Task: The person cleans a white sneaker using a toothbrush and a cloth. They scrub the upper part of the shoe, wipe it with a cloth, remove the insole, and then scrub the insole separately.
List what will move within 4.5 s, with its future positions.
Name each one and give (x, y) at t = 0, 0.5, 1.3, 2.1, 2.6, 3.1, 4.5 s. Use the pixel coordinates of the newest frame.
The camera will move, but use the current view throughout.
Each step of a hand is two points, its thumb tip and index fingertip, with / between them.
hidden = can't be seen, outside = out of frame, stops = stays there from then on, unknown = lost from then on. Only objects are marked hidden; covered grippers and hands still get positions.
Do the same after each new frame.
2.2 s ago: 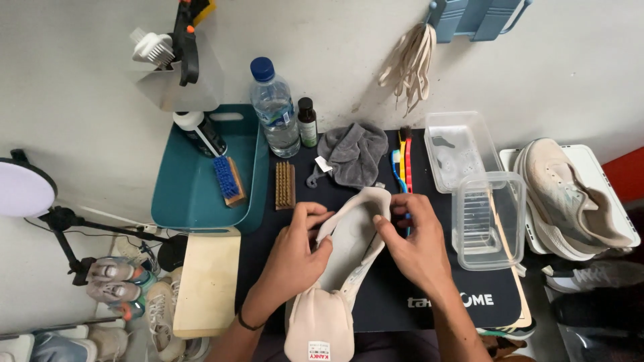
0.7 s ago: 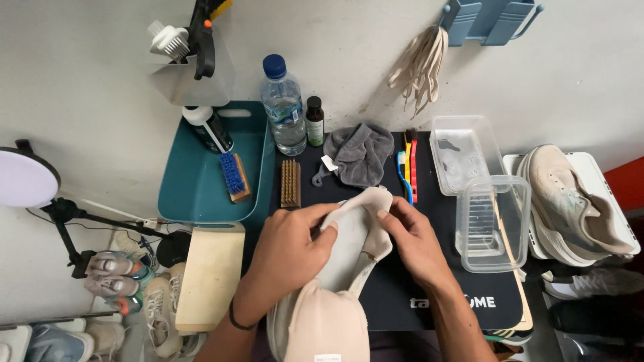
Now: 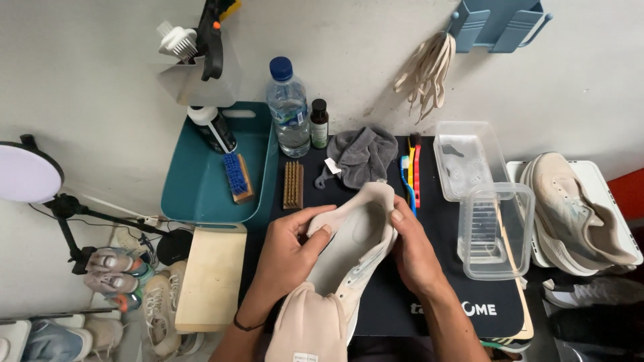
off-white sneaker with red-lettered tongue label: (330, 280) (332, 277) (346, 257) (349, 250) (346, 254) (350, 261) (338, 268)
left hand: (328, 228)/(338, 210) (332, 229)/(341, 208) (296, 246)/(316, 227) (285, 305)/(266, 313) (258, 243)/(259, 246) (271, 255)/(266, 235) (274, 270)/(279, 230)
right hand: (392, 210)/(369, 196) (384, 215)/(375, 197) (405, 212)/(393, 186) (413, 221)/(404, 183) (413, 257)/(430, 226) (415, 264)/(437, 248) (365, 275)/(364, 275)

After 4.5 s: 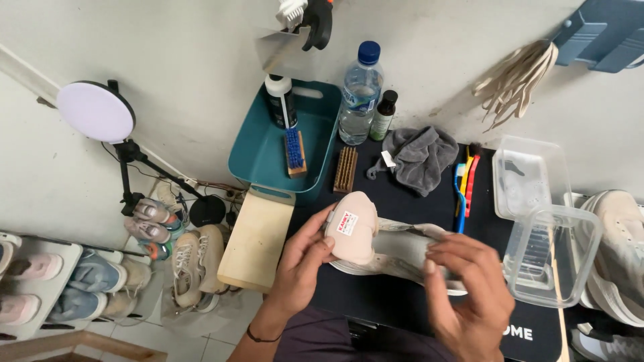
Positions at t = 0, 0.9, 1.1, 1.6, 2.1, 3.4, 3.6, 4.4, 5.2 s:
off-white sneaker with red-lettered tongue label: (392, 251) (401, 241) (403, 236) (399, 238) (405, 252) (419, 228) (420, 223) (417, 224) (354, 200)
left hand: (331, 239)/(338, 205) (357, 241)/(366, 212) (356, 239)/(368, 213) (353, 242)/(362, 209) (347, 230)/(360, 213) (402, 184)/(413, 190) (396, 178)/(399, 200) (384, 176)/(399, 163) (380, 173)/(373, 188)
right hand: (431, 260)/(430, 260) (389, 250)/(358, 216) (399, 247)/(376, 202) (380, 248)/(355, 217) (436, 240)/(435, 228) (445, 181)/(438, 187) (446, 183)/(437, 190) (454, 187)/(443, 191) (485, 186)/(467, 219)

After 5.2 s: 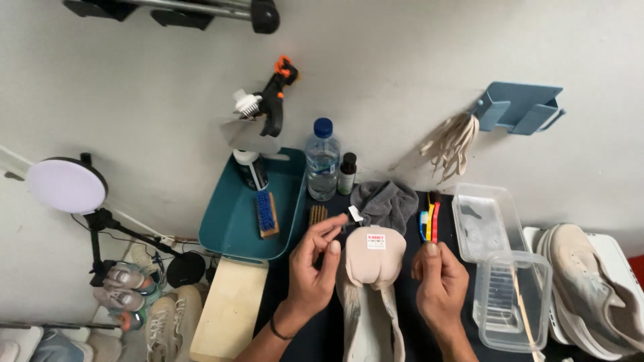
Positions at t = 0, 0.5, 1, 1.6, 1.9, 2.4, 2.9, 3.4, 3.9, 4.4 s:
left hand: (334, 244)/(330, 257) (178, 218)/(193, 199) outside outside outside outside outside (255, 197)/(261, 216) (367, 195)/(380, 184) (380, 164)/(383, 174)
right hand: (433, 245)/(422, 276) (255, 231)/(253, 228) (29, 129)/outside outside outside outside outside (367, 189)/(359, 204) (421, 210)/(412, 206) (406, 229)/(408, 226)

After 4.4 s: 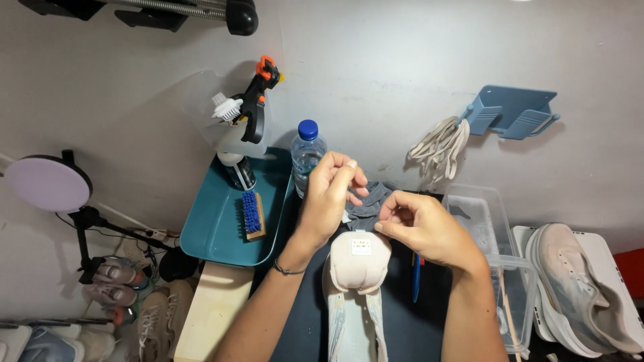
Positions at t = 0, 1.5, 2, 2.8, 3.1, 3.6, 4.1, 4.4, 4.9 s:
off-white sneaker with red-lettered tongue label: (356, 302) (356, 302) (356, 302) (356, 302) (356, 302) (356, 310) (357, 319) stops
blue toothbrush: (417, 273) (417, 273) (417, 273) (417, 273) (417, 273) (417, 273) (417, 273) (417, 273) (417, 252)
left hand: (354, 163)/(357, 173) outside outside outside (367, 127)/(363, 138) (351, 266)/(349, 251) (350, 271)/(355, 264) (348, 268)/(351, 262) (356, 271)/(356, 258)
right hand: (380, 228)/(382, 225) outside outside outside (485, 95)/(461, 105) (370, 262)/(366, 253) (381, 270)/(375, 263) (391, 266)/(380, 259) (407, 274)/(419, 256)

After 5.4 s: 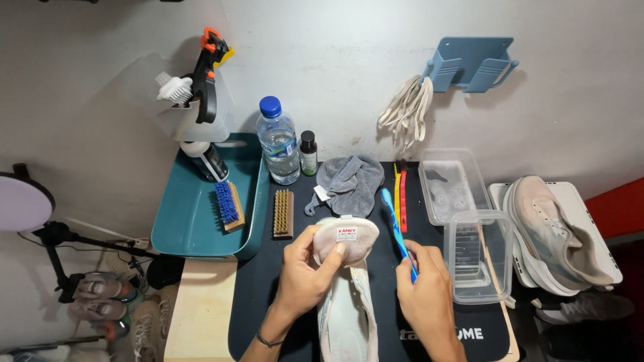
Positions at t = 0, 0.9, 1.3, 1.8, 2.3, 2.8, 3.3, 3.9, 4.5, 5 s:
off-white sneaker with red-lettered tongue label: (347, 292) (383, 297) (385, 299) (383, 301) (371, 298) (346, 307) (337, 293) (339, 288) (339, 289) (336, 294)
blue toothbrush: (399, 235) (530, 301) (532, 300) (540, 306) (523, 300) (402, 278) (324, 240) (324, 229) stops
left hand: (342, 245)/(341, 236) (383, 238)/(385, 229) (383, 237)/(383, 228) (378, 235)/(380, 223) (363, 234)/(362, 227) (332, 248)/(333, 228) (331, 245)/(328, 225) (331, 245)/(328, 225) (332, 245)/(338, 233) (337, 251)/(342, 235)
right hand: (407, 261)/(404, 244) (512, 330)/(500, 310) (510, 329)/(498, 308) (522, 333)/(510, 308) (521, 322)/(516, 295) (428, 289)/(415, 273) (375, 265)/(370, 252) (370, 259)/(366, 249) (370, 258)/(365, 247) (387, 238)/(371, 232)

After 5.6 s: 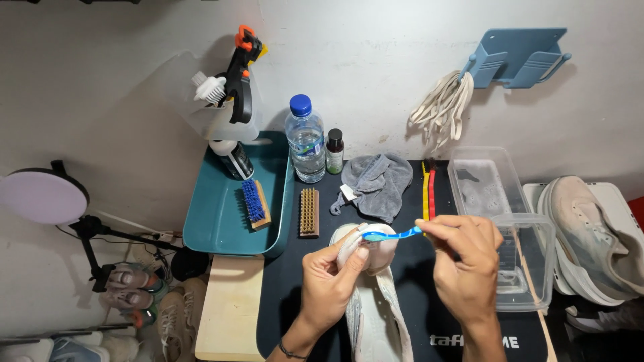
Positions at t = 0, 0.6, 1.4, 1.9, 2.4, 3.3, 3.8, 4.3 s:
off-white sneaker with red-lettered tongue label: (374, 299) (374, 291) (371, 284) (373, 284) (371, 283) (379, 287) (388, 300) (400, 302)
blue toothbrush: (402, 235) (392, 235) (371, 245) (397, 233) (383, 243) (444, 237) (529, 314) (523, 310)
left hand: (366, 250)/(365, 227) (359, 239)/(352, 269) (345, 240)/(352, 215) (344, 242)/(347, 216) (347, 241)/(349, 216) (353, 243)/(353, 216) (381, 249)/(385, 239) (412, 246)/(418, 241)
right hand: (430, 231)/(418, 226) (410, 246)/(400, 234) (397, 260)/(382, 245) (412, 250)/(406, 236) (396, 262)/(393, 247) (458, 259)/(457, 245) (547, 339)/(544, 329) (537, 329)/(533, 322)

